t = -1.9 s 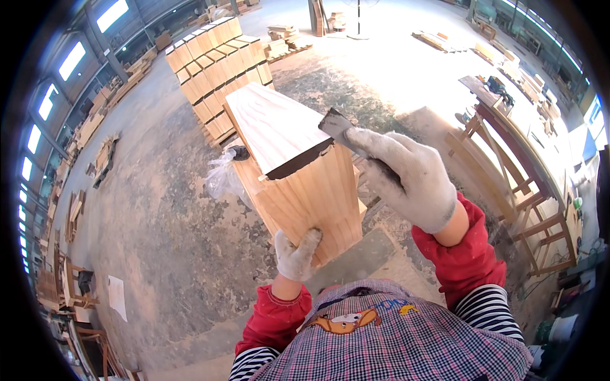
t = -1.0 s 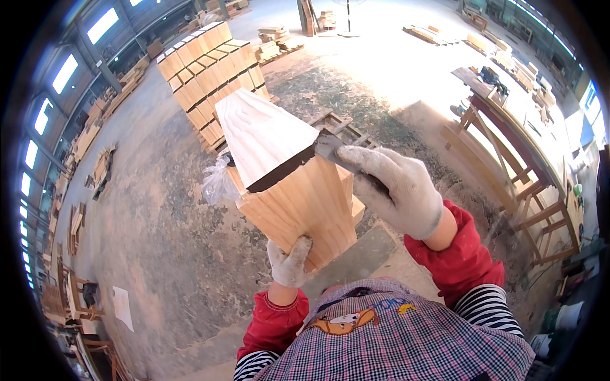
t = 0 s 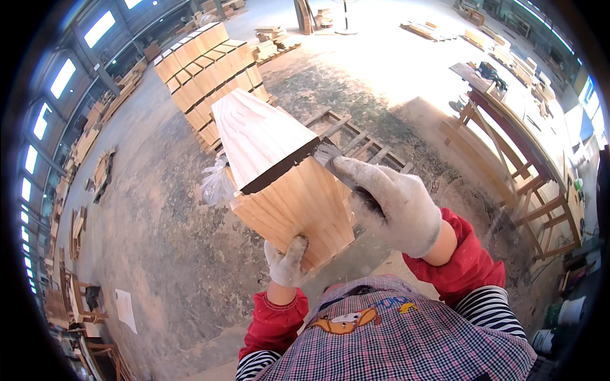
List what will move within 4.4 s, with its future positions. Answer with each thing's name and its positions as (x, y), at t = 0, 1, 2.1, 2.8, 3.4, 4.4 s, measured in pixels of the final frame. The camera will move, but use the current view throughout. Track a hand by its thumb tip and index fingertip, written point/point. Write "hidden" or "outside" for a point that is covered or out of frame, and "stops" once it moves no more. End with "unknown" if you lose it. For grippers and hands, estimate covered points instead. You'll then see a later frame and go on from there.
light wooden drawer frame: (281, 173) (280, 169) (279, 178) (278, 174) (279, 177) (273, 152)
putty knife with wooden handle: (338, 167) (274, 205) (324, 180) (273, 214) (365, 136) (351, 188)
left hand: (302, 240)/(290, 210) (304, 241)/(300, 219) (302, 238)/(298, 216) (299, 239)/(300, 219) (298, 236)/(295, 214) (269, 175)/(259, 156)
right hand: (367, 197)/(346, 164) (319, 225)/(286, 204) (351, 214)/(326, 180) (302, 247)/(274, 212) (397, 164)/(366, 136) (378, 212)/(354, 183)

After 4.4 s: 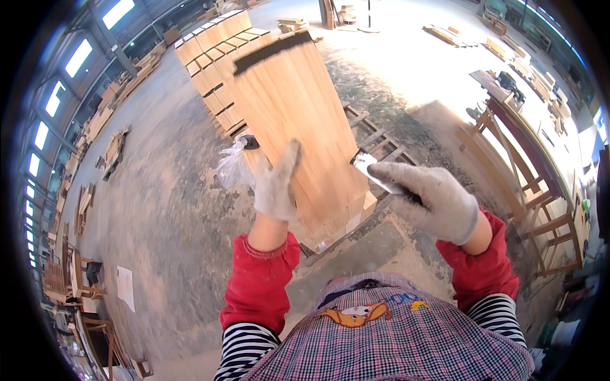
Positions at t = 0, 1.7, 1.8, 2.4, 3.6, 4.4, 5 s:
light wooden drawer frame: (300, 133) (293, 104) stops
putty knife with wooden handle: (376, 172) (316, 208) (317, 211) (324, 200) (356, 177) (335, 187) (349, 191)
left hand: (296, 155)/(286, 136) (271, 91)/(274, 86) (271, 91)/(274, 86) (272, 89)/(274, 85) (272, 92)/(276, 87) stops
right hand: (400, 198)/(380, 167) (335, 233)/(318, 201) (337, 232)/(318, 199) (346, 226)/(329, 195) (383, 190)/(358, 171) (352, 215)/(339, 185) (359, 214)/(348, 188)

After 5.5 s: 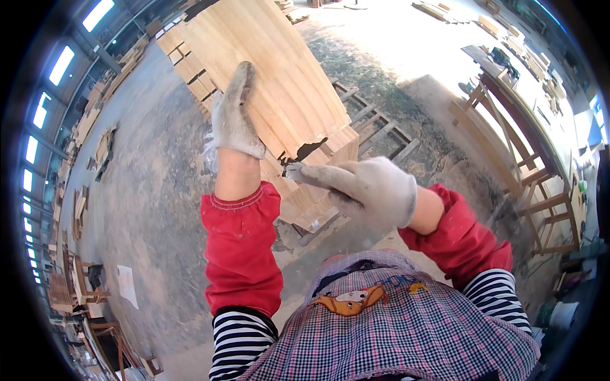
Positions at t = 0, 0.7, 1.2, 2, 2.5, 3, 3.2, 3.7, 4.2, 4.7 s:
putty knife with wooden handle: (307, 176) (337, 156) (333, 165) (337, 176) (368, 132) (351, 152) (349, 159) (349, 152) (346, 152) (361, 147)
right hand: (343, 192)/(315, 173) (357, 181)/(341, 149) (348, 188)/(334, 159) (351, 197)/(336, 171) (394, 142)/(366, 128) (362, 175)/(350, 145) (362, 182)/(351, 152) (357, 178)/(350, 151) (373, 167)/(344, 148) (374, 169)/(362, 142)

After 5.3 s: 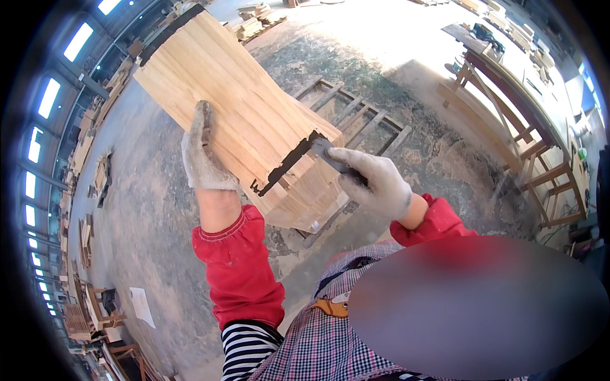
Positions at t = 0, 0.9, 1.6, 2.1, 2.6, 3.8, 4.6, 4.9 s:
light wooden drawer frame: (227, 99) (227, 102) (227, 103) (226, 103) (225, 104) (231, 110) (236, 112) (261, 125)
putty knife with wooden handle: (334, 157) (301, 178) (330, 167) (322, 165) (345, 154) (319, 162) (358, 167) (390, 163)
left hand: (200, 110)/(210, 99) (202, 112)/(211, 101) (199, 114)/(208, 103) (201, 114)/(210, 102) (201, 113)/(212, 101) (208, 118)/(216, 106) (216, 126)/(220, 116) (283, 172)/(268, 149)
right hand: (346, 181)/(333, 157) (338, 184)/(304, 171) (350, 186)/(331, 161) (339, 187)/(322, 165) (356, 170)/(343, 150) (357, 166)/(318, 160) (381, 174)/(353, 166) (401, 174)/(377, 153)

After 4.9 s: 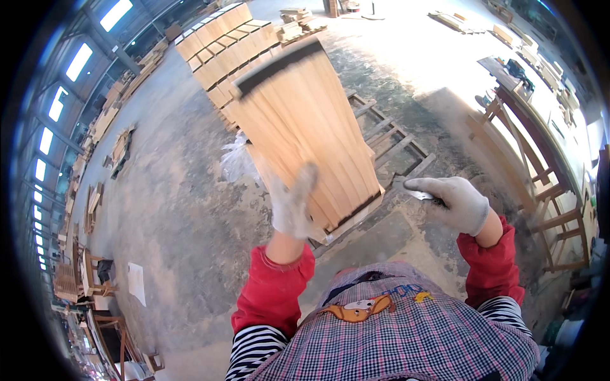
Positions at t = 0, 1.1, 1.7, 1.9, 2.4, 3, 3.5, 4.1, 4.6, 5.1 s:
light wooden drawer frame: (305, 138) (312, 151) (314, 131) (293, 85) (282, 101) (267, 130) (297, 126) (302, 131) stops
putty knife with wooden handle: (419, 193) (407, 243) (426, 115) (402, 94) (385, 113) (393, 145) (382, 180) (359, 242) (255, 175) (255, 177)
clear plastic bag of dark putty: (237, 159) (237, 159) (237, 159) (237, 159) (237, 159) (237, 159) (237, 159) (245, 143) (231, 190) (233, 196)
left hand: (320, 187)/(308, 162) (275, 110)/(299, 110) (300, 116)/(318, 106) (290, 98)/(295, 89) (315, 99)/(307, 94) (285, 214)/(282, 205) (327, 210)/(333, 195) (253, 142)/(249, 136) (235, 192)/(240, 183) (243, 202)/(248, 190)
right hand: (428, 205)/(409, 182) (413, 204)/(418, 187) (415, 81)/(409, 78) (397, 79)/(395, 77) (381, 103)/(377, 101) (391, 136)/(387, 138) (412, 174)/(407, 175) (360, 245)/(356, 237) (247, 197)/(251, 180) (246, 198)/(245, 188)

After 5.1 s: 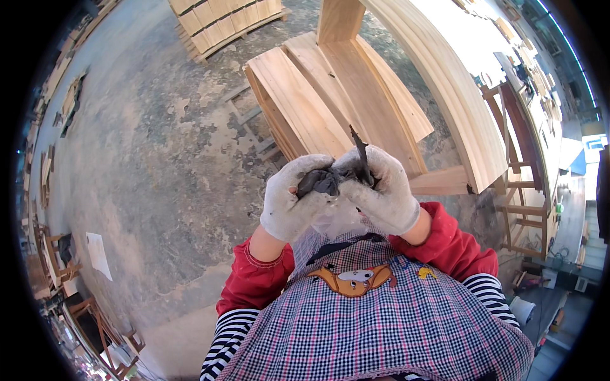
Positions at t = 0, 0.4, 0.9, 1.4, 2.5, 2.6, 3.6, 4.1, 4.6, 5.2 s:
light wooden drawer frame: (415, 95) (415, 95) (415, 95) (415, 95) (415, 95) (415, 95) (415, 95) (418, 101) (467, 122) (488, 79)
putty knife with wooden handle: (363, 157) (354, 174) (381, 169) (369, 159) (363, 183) (364, 183) (434, 237) (504, 202) (497, 208) (483, 177)
clear plastic bag of dark putty: (326, 189) (343, 192) (350, 190) (340, 191) (330, 163) (331, 162) (302, 102) (360, 110) stops
left hand: (327, 193)/(328, 168) (329, 197)/(335, 176) (335, 189)/(338, 169) (327, 183)/(335, 169) (310, 162)/(330, 145) (311, 160)/(330, 145) (278, 69)/(258, 51) (425, 193)/(424, 178) (465, 180)/(461, 167) (501, 96)/(483, 78)
right hand: (344, 190)/(338, 170) (351, 194)/(346, 176) (354, 195)/(351, 179) (367, 186)/(363, 159) (381, 189)/(357, 183) (381, 187)/(356, 183) (451, 238)/(430, 223) (513, 210)/(498, 192) (504, 216)/(494, 193) (486, 206)/(490, 177)

